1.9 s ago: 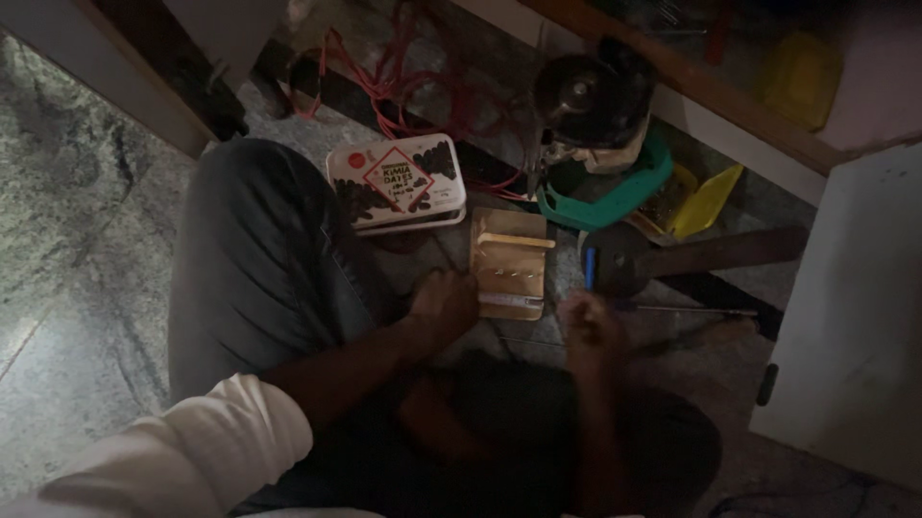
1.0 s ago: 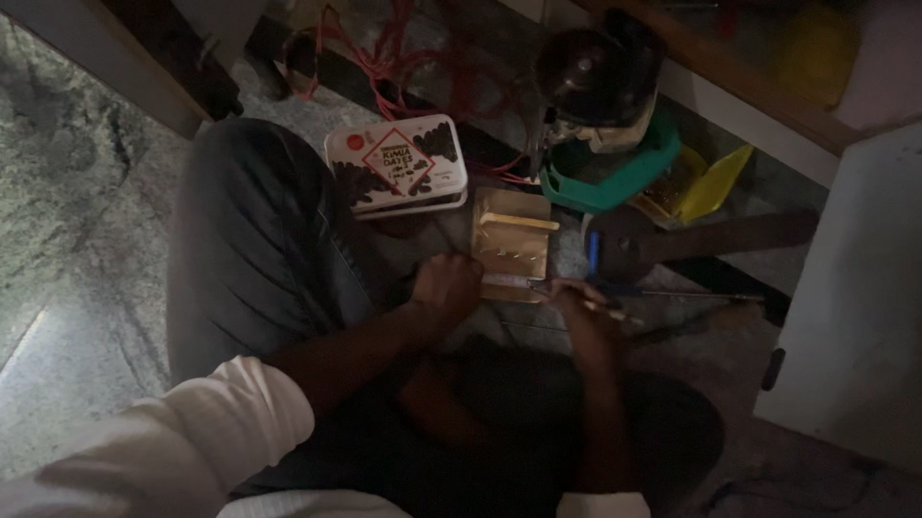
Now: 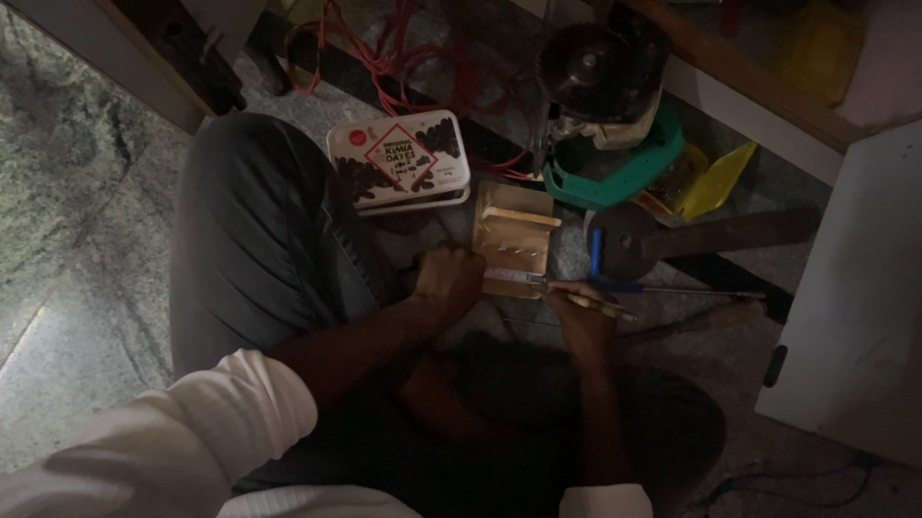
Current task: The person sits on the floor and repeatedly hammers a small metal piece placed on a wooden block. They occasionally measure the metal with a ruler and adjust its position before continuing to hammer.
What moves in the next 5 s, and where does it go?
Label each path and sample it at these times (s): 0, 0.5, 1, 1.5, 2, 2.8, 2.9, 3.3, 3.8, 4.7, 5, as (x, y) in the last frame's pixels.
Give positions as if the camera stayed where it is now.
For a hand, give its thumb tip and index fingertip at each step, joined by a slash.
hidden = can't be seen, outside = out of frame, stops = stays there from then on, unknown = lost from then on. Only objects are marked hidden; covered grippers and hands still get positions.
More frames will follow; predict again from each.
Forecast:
slim cream marking pen: (594, 304) (612, 307) (542, 310) (575, 292) (600, 298) (589, 298) (594, 300) (584, 298) (580, 297) (574, 297) (570, 297)
right hand: (548, 291)/(550, 286) (578, 282)/(569, 279) (544, 283)/(538, 276) (582, 273)/(570, 270) (563, 285)/(558, 287) (550, 288)/(550, 286) (555, 284)/(553, 283) (548, 282)/(543, 277) (539, 284)/(540, 281) (536, 287)/(538, 282) (529, 284)/(529, 282)

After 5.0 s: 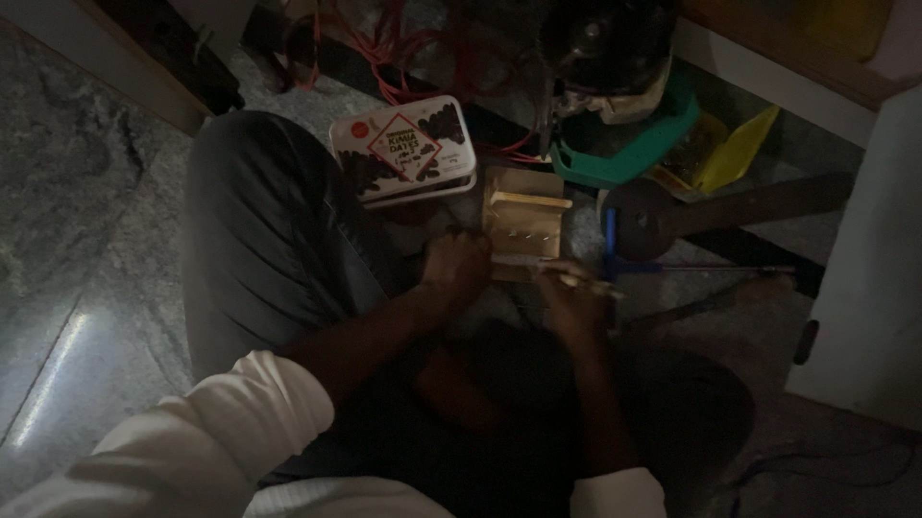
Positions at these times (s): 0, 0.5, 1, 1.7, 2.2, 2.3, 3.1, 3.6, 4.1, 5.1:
blue tape measure: (473, 258) (474, 255) (473, 256) (468, 253) (467, 252) (467, 251) (469, 252) (470, 254) (467, 251) (381, 147)
slim cream marking pen: (582, 282) (571, 281) (579, 281) (572, 275) (571, 275) (564, 275) (556, 276) (556, 276) (678, 290) (667, 277)
left hand: (486, 266)/(477, 265) (484, 258)/(477, 258) (483, 262)/(473, 264) (476, 253)/(475, 254) (472, 253)/(468, 254) (482, 245)/(480, 249) (481, 255)/(472, 252) (481, 246)/(477, 261) (475, 261)/(471, 256) (430, 171)/(435, 122)
right hand: (539, 272)/(538, 269) (531, 271)/(532, 265) (537, 272)/(536, 271) (535, 265)/(535, 263) (530, 265)/(529, 263) (527, 267)/(526, 264) (519, 268)/(519, 265) (520, 269)/(519, 267) (673, 270)/(656, 260) (645, 263)/(631, 270)

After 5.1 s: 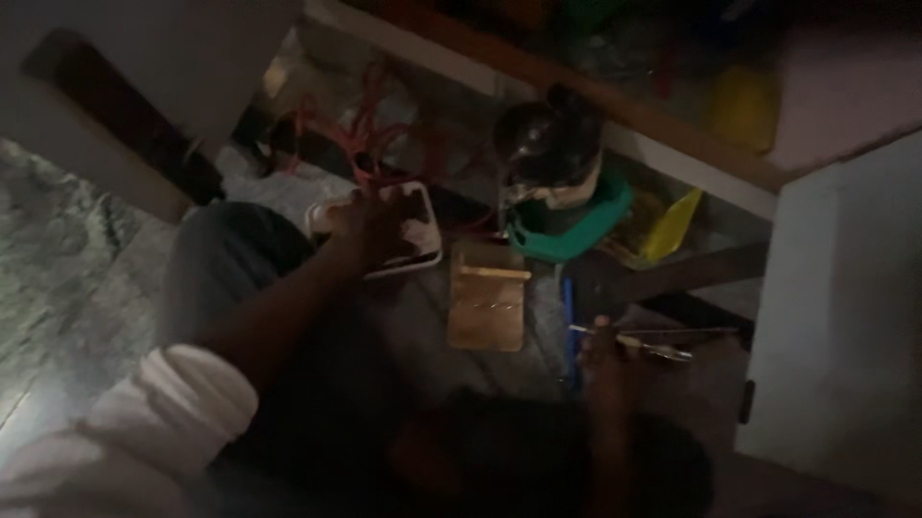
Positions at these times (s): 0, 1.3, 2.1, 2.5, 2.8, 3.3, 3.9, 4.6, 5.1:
blue tape measure: (367, 230) (386, 240) stops
left hand: (412, 249)/(417, 205) (507, 253)/(507, 247) (514, 261)/(516, 258) (520, 255)/(513, 253) (513, 260)/(501, 257) (514, 261)/(507, 262) (515, 257)/(504, 260) (514, 259)/(504, 259) (513, 264)/(508, 260)
right hand: (613, 329)/(602, 334) (678, 220)/(686, 205) (679, 214)/(670, 226) (682, 209)/(675, 209) (667, 221)/(663, 226) (664, 222)/(663, 226) (713, 191)/(710, 187) (689, 200)/(682, 201) (661, 228)/(663, 232)

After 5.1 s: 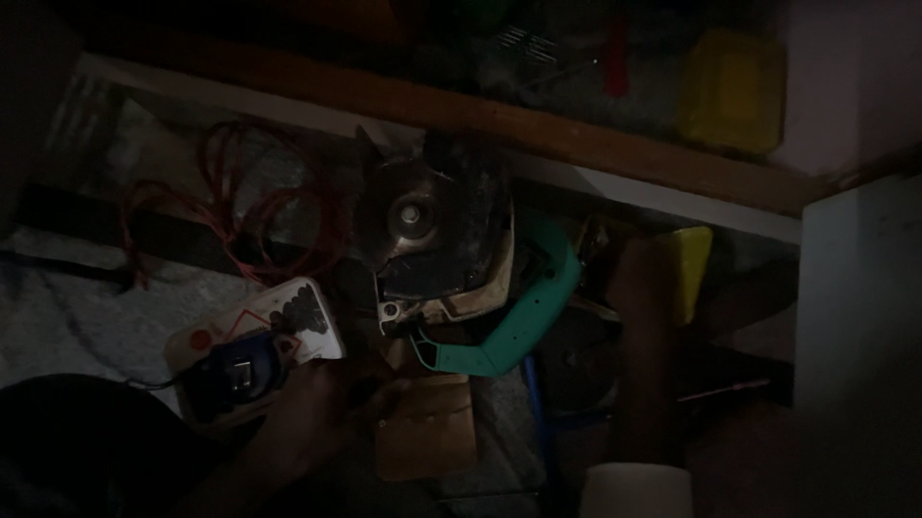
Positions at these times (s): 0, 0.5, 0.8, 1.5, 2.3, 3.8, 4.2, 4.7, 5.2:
wooden-handled chisel: hidden hidden hidden hidden hidden (677, 499) (677, 499) (677, 499) (682, 474)
left hand: (396, 394)/(396, 377) (402, 379)/(402, 383) (382, 416)/(389, 402) (409, 440)/(432, 463) (368, 409)/(432, 459) (341, 504)/(353, 484) (360, 466)/(358, 453) outside (378, 501)/(392, 486)
right hand: (622, 253)/(626, 256) (638, 268)/(652, 267) (653, 362)/(651, 342) (511, 468)/(512, 467) (597, 281)/(610, 238) (455, 470)/(462, 463) (438, 480)/(445, 466) (417, 515)/(424, 503) (663, 455)/(668, 460)

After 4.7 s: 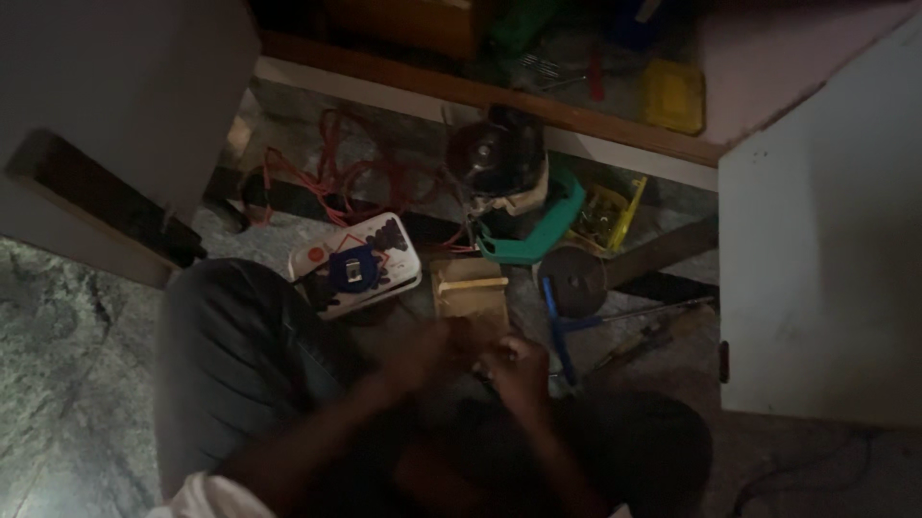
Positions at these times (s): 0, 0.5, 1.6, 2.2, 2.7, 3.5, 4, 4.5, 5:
wooden-handled chisel: (655, 340) (653, 341) (647, 335) (624, 313) (540, 339) (539, 340) (539, 342) (545, 332) (539, 339)
left hand: (469, 356)/(473, 349) (463, 327)/(470, 323) (490, 335)/(494, 332) (491, 337)/(497, 331) (477, 324)/(484, 335) (475, 345)/(469, 328) (479, 346)/(474, 324) (476, 342)/(472, 312) (479, 340)/(471, 312)
right hand: (483, 350)/(484, 350) (640, 335)/(644, 344) (640, 318)/(634, 331) (599, 342)/(593, 339) (569, 361)/(574, 351) (573, 359)/(574, 346) (584, 354)/(573, 337) (579, 352)/(579, 347) (573, 353)/(571, 337)

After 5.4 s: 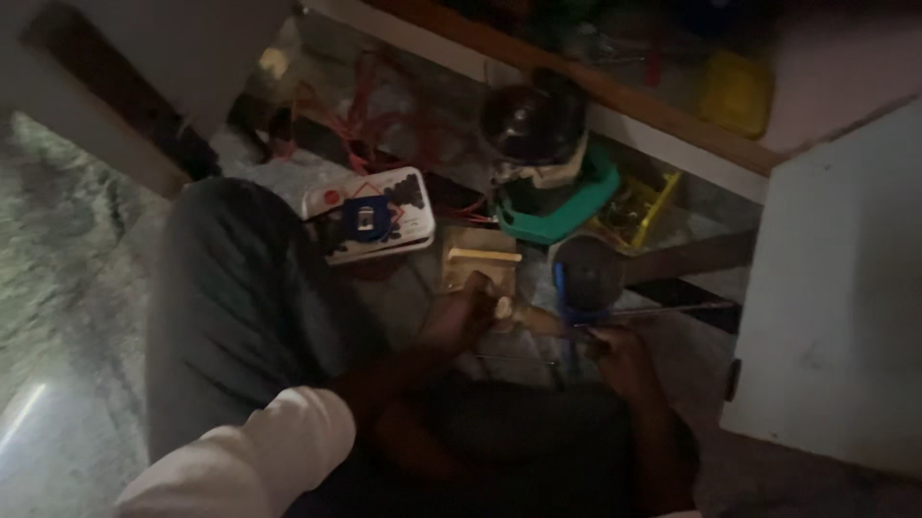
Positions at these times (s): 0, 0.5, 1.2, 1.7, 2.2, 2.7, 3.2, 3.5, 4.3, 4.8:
wooden-handled chisel: (555, 325) (595, 301) (595, 298) (585, 300) (570, 307) (568, 311) (553, 318) (550, 320) (550, 316) (541, 313)
left hand: (493, 313)/(494, 291) (459, 279)/(462, 282) (427, 287)/(426, 283) (472, 313)/(481, 309) (477, 304)/(483, 299) (478, 304)/(484, 300) (482, 312)/(483, 279) (487, 315)/(488, 276) (482, 310)/(480, 277) (484, 313)/(476, 274)
right hand: (597, 346)/(592, 335) (602, 331)/(607, 329) (613, 334)/(617, 323) (604, 341)/(610, 329) (597, 344)/(603, 335) (593, 342)/(600, 336) (588, 341)/(591, 327) (589, 337)/(588, 329) stops

